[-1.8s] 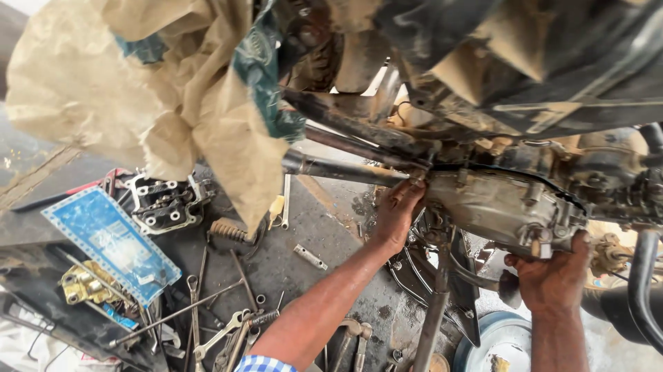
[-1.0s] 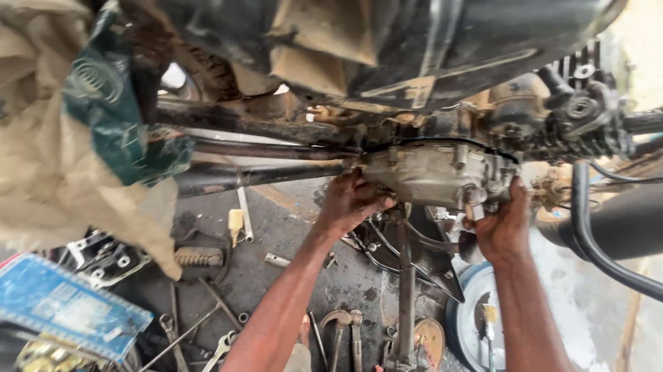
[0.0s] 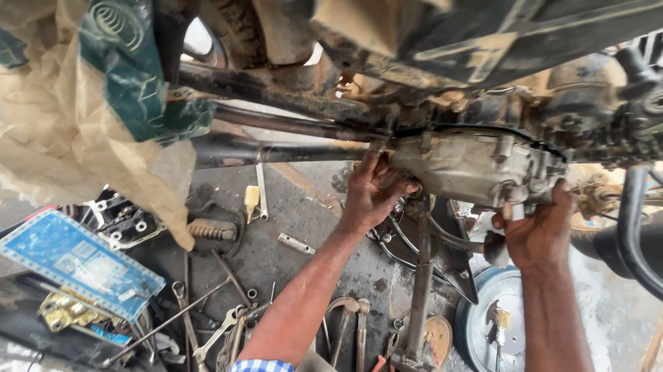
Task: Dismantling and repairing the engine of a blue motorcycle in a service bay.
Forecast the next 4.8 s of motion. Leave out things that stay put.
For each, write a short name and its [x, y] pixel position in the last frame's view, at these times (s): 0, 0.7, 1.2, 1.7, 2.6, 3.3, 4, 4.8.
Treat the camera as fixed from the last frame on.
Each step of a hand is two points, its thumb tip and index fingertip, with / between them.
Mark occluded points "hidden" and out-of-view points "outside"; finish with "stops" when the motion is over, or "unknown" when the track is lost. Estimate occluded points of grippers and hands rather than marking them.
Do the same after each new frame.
left hand: [416, 186]/[393, 138] [412, 187]/[399, 162] [414, 192]/[394, 138] [411, 187]/[394, 137] [417, 183]/[402, 141] [417, 184]/[401, 137] [418, 186]/[399, 141] [419, 186]/[401, 144]
right hand: [566, 181]/[532, 175] [558, 190]/[534, 181] [558, 185]/[514, 184] [556, 189]/[513, 195] [572, 191]/[528, 185] [567, 188]/[530, 193] [576, 195]/[534, 187] [564, 188]/[533, 189]

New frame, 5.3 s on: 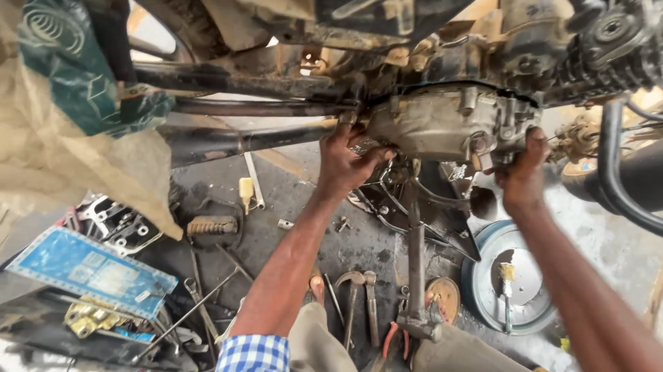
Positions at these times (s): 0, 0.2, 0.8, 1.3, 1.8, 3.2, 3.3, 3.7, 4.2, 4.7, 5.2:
grey metal engine side cover: [451, 124] [452, 124] [449, 126] [450, 126] [452, 126] [428, 130] [436, 134] [438, 129] stops
metal-handled club hammer: [416, 283] [416, 283] [414, 286] [412, 285] [444, 301] [523, 198] [525, 188] [515, 189] [520, 189] [524, 190] [514, 193]
left hand: [392, 151]/[368, 110] [391, 152]/[366, 105] [393, 156]/[373, 119] [395, 150]/[366, 102] [398, 149]/[373, 105] [375, 156]/[357, 115] [379, 155]/[355, 110] [383, 151]/[357, 103] stops
right hand: [545, 127]/[513, 138] [540, 135]/[502, 143] [415, 296]/[399, 280] [411, 301]/[421, 288] [439, 322]/[432, 312] [497, 200]/[498, 193] [497, 197]/[498, 190] [496, 197]/[500, 193] [495, 196]/[498, 190] [497, 199]/[502, 196] [495, 203]/[499, 200]

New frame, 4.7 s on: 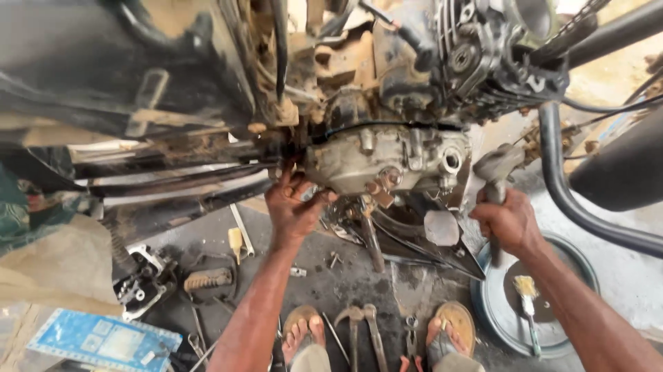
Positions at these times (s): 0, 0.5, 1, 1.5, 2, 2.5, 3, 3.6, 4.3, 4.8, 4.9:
grey metal engine side cover: [382, 162] [381, 160] [384, 160] [391, 151] [376, 148] [383, 137] [391, 135] [385, 141] [378, 157] [383, 166] [379, 164]
metal-handled club hammer: [496, 202] [489, 206] [504, 224] [471, 270] [422, 185] [428, 187] [445, 183] [439, 184] [458, 348] [399, 336] [399, 336]
left hand: [333, 188]/[301, 148] [332, 188]/[303, 151] [335, 189]/[309, 153] [317, 164]/[315, 148] [323, 160]/[321, 140] [329, 151]/[333, 134] [334, 149]/[338, 133] [330, 160]/[330, 137] [337, 195]/[310, 157] [331, 200]/[306, 157] [328, 198]/[305, 158]
right hand: [472, 215]/[476, 211] [471, 219]/[474, 216] [478, 226]/[493, 224] [444, 293]/[404, 261] [382, 214]/[342, 213] [387, 209]/[347, 201] [392, 204]/[359, 185] [384, 207]/[350, 186] [439, 363]/[431, 338] [473, 263]/[466, 263] [487, 211]/[487, 192]

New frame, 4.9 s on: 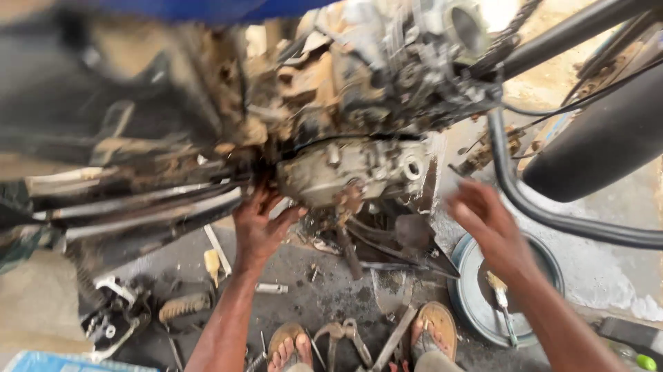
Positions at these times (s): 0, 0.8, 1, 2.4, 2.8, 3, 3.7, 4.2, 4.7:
right hand: [455, 210]/[454, 193] [413, 152]/[390, 169] [415, 149]/[393, 167] [422, 149]/[403, 176] [420, 147]/[401, 167] [423, 154]/[408, 166] [346, 175]/[359, 156] [406, 201]/[420, 170] [438, 143]/[413, 138]

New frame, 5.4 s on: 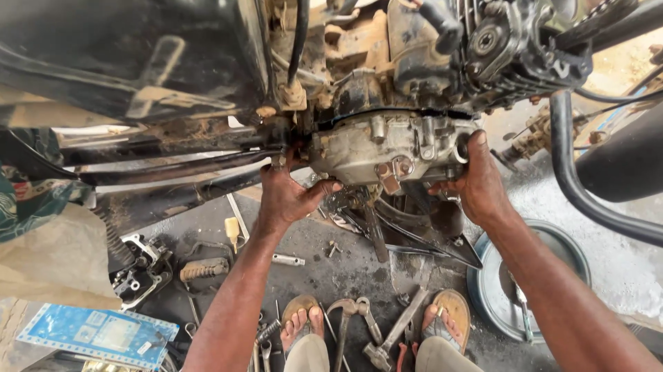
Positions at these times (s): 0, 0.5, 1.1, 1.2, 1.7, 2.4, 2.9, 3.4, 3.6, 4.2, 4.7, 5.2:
grey metal engine side cover: [392, 148] [393, 142] [393, 139] [395, 140] [398, 136] [402, 133] [398, 131] [400, 132] [403, 135] [403, 133] [381, 148] [356, 156]
left hand: [339, 186]/[311, 143] [339, 184]/[314, 142] [344, 188]/[303, 129] [346, 186]/[302, 133] [344, 181]/[313, 134] [343, 180]/[312, 136] [338, 176]/[313, 137] [313, 157]/[308, 144] [305, 155]/[315, 157] [303, 157]/[310, 156] [296, 168]/[301, 169] [282, 170]/[298, 168]
right hand: [481, 135]/[442, 140] [473, 133]/[441, 134] [486, 121]/[442, 125] [481, 123]/[439, 132] [487, 129]/[450, 138] [499, 124]/[459, 135] [487, 127]/[448, 122] [463, 108]/[425, 118] [443, 123]/[418, 124] [423, 137]/[412, 145] [394, 167]/[386, 169] [411, 166]/[403, 166]

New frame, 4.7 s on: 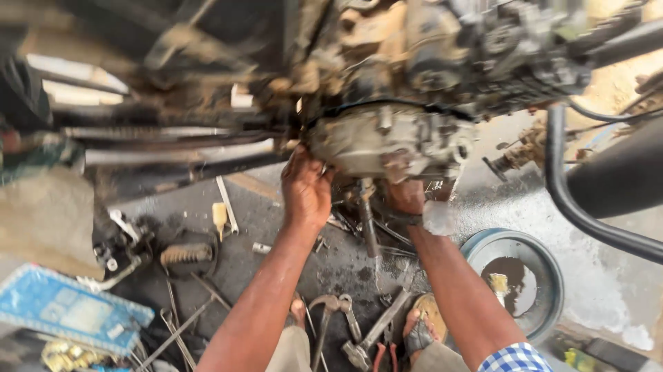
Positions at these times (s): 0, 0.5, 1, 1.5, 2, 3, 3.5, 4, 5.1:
grey metal engine side cover: [388, 143] [362, 149] [345, 158] [346, 154] [342, 154] [363, 159] [352, 152] [358, 146] [368, 159]
left hand: [304, 153]/[308, 154] [289, 154]/[304, 154] [273, 162]/[298, 150] [280, 153]/[304, 144] [276, 154]/[296, 147] [320, 174]/[314, 145] [312, 181]/[308, 149] [316, 184]/[310, 149] [318, 187]/[312, 152]
right hand: [397, 163]/[389, 165] [414, 165]/[406, 164] [411, 169]/[405, 169] [415, 165]/[409, 172] [415, 167]/[410, 173] [416, 168]/[410, 176] [410, 167]/[403, 171] [423, 167]/[413, 172] [413, 170]/[409, 170]

